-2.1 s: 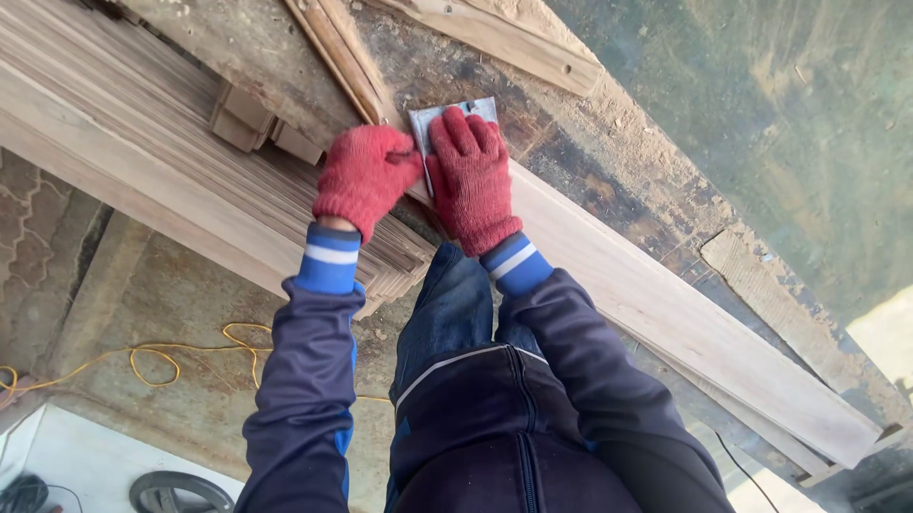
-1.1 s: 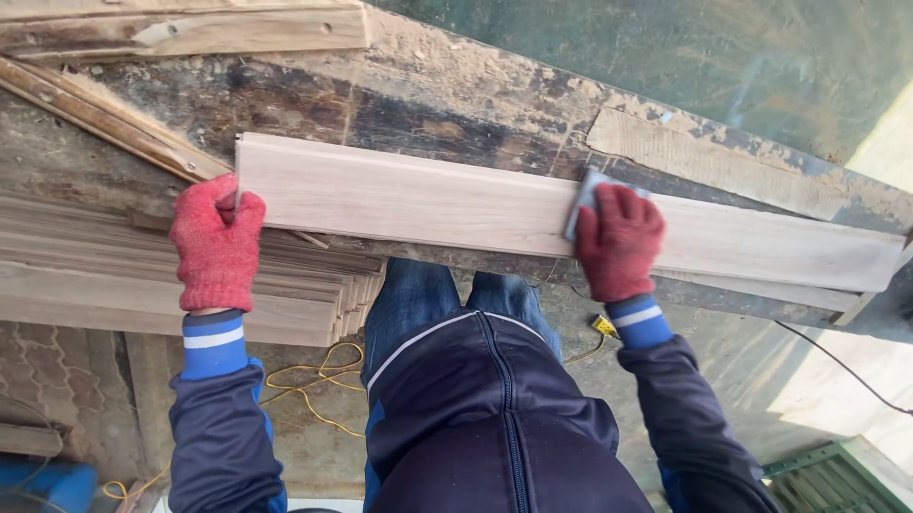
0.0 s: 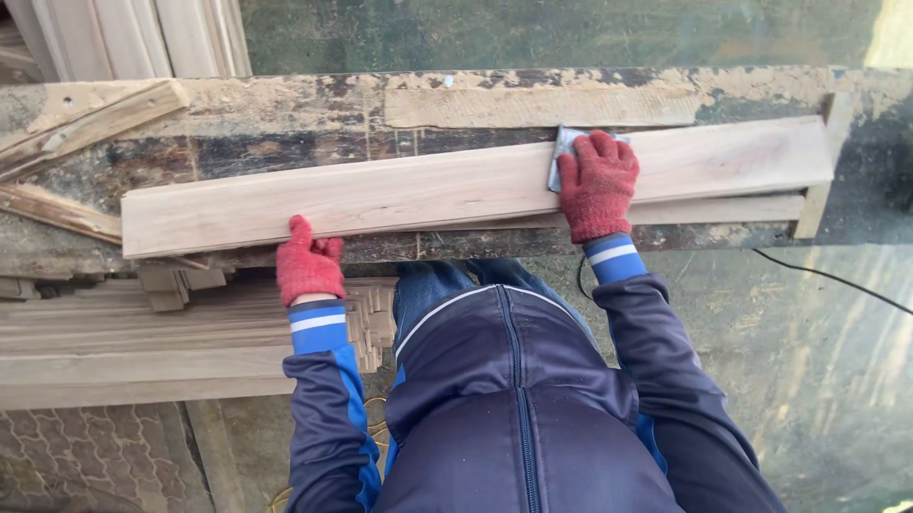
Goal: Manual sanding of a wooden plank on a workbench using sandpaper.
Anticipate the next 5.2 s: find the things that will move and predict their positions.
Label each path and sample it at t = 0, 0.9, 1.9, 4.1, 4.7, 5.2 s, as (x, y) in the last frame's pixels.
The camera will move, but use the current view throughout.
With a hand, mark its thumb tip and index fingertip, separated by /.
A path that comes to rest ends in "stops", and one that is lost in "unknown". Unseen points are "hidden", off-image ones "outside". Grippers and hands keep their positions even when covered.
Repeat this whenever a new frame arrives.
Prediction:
long pale wooden plank: (482, 185) (546, 167) (473, 157) hidden hidden (354, 160)
folded blue-grey sandpaper: (585, 160) (768, 157) (699, 161) (752, 197) (758, 191) (683, 180)
left hand: (291, 220)/(299, 234) (359, 226)/(311, 161) (116, 200)/(76, 135) unknown
right hand: (560, 159)/(574, 145) (765, 148)/(769, 130) (668, 187)/(686, 147) (720, 217)/(735, 192) (727, 201)/(744, 181) (673, 220)/(663, 184)

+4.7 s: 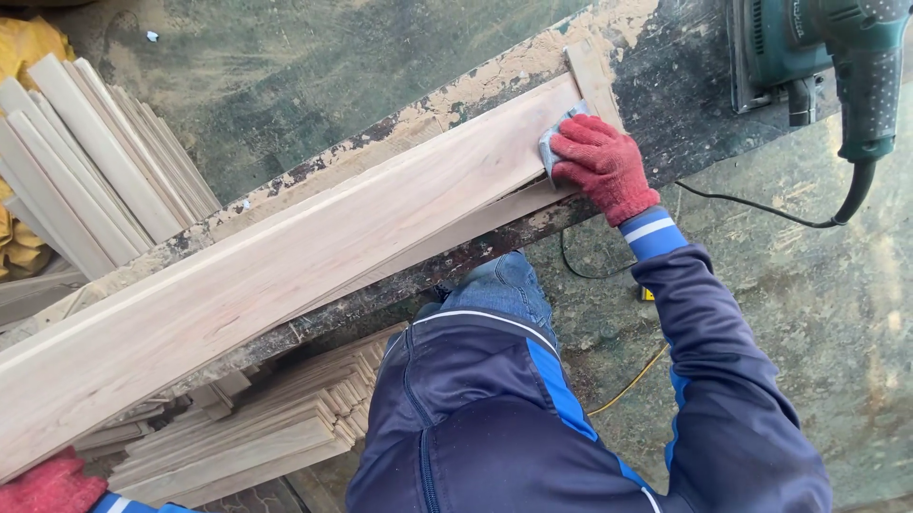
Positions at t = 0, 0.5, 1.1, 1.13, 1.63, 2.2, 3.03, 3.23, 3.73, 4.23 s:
long pale wooden plank: hidden (306, 258) (318, 273) (317, 276) (348, 294) (353, 294) (287, 306) (292, 306) (332, 292) (343, 288)
folded blue-grey sandpaper: (569, 144) (394, 210) (412, 171) (427, 164) (514, 119) (547, 118) (420, 181) (453, 172) (569, 111) (502, 192)
right hand: (545, 169)/(547, 142) (397, 251)/(384, 220) (404, 187)/(401, 166) (411, 181)/(410, 163) (495, 122)/(494, 118) (526, 114)/(524, 111) (409, 183)/(398, 168) (438, 175)/(429, 157) (553, 112)/(548, 93) (489, 230)/(479, 200)

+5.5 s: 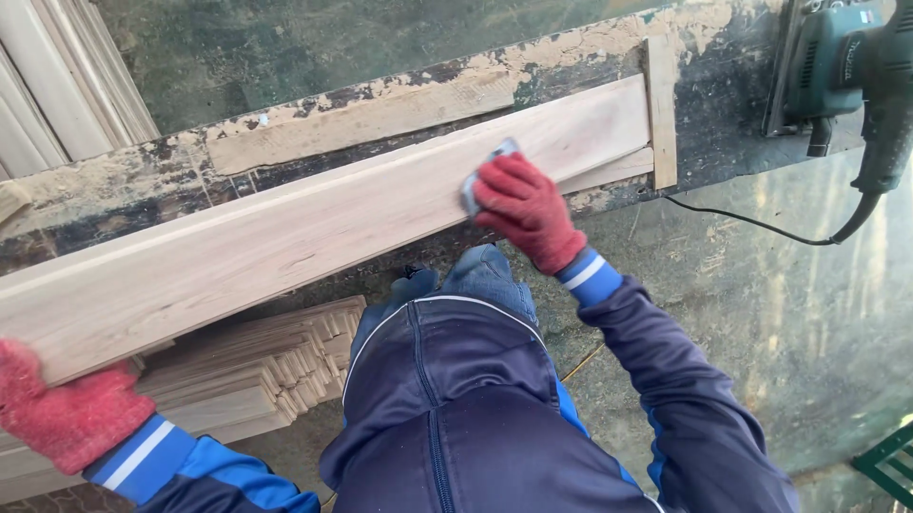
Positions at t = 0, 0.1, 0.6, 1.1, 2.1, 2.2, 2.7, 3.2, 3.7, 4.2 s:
long pale wooden plank: (335, 228) (344, 227) (358, 229) (331, 221) (325, 249) (324, 257) (324, 252) (295, 282) (306, 275) (253, 288)
folded blue-grey sandpaper: (494, 180) (547, 166) (635, 148) (404, 152) (545, 133) (552, 130) (342, 232) (233, 306) (386, 237) (190, 306)
left hand: (11, 361)/(9, 329) (26, 355)/(27, 324) (25, 370)/(20, 343) (62, 362)/(58, 337) (129, 355)/(129, 346) (138, 358)/(140, 351) (192, 320)/(197, 315) (203, 332)/(213, 321) (133, 371)/(165, 346) (66, 371)/(85, 367)
right hand: (474, 220)/(469, 191) (524, 202)/(524, 174) (613, 172)/(620, 138) (379, 191)/(372, 143) (525, 161)/(535, 109) (537, 152)/(552, 103) (325, 256)/(332, 209) (236, 356)/(222, 288) (369, 263)/(380, 216) (196, 334)/(173, 292)

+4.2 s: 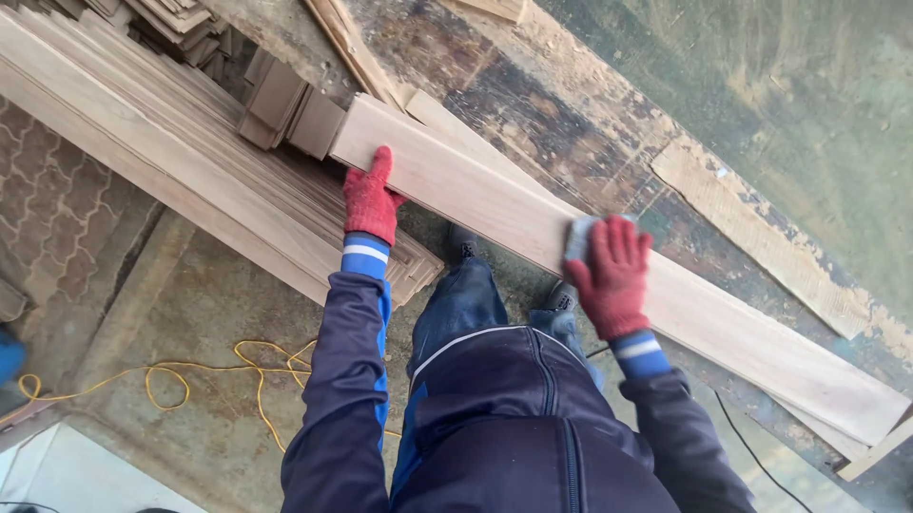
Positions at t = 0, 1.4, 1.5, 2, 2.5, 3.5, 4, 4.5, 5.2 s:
long pale wooden plank: (599, 264) (569, 228) (569, 230) (575, 238) (580, 233) (589, 245) (602, 251) (613, 255) (627, 268)
folded blue-grey sandpaper: (596, 247) (440, 139) (496, 171) (366, 96) (548, 197) (418, 113) (492, 157) (588, 209) (541, 187)
left hand: (381, 149)/(371, 152) (399, 175)/(395, 172) (397, 173)/(393, 170) (407, 176)/(402, 168) (402, 170)/(397, 168) (411, 185)/(405, 178) (399, 179)/(391, 178) (406, 178)/(400, 174) (389, 187)/(383, 177)
right hand: (562, 262)/(594, 223) (425, 173)/(432, 131) (477, 203)/(489, 164) (348, 122)/(350, 85) (529, 218)/(542, 184) (402, 143)/(407, 97) (469, 180)/(485, 146) (549, 212)/(560, 197) (507, 203)/(514, 174)

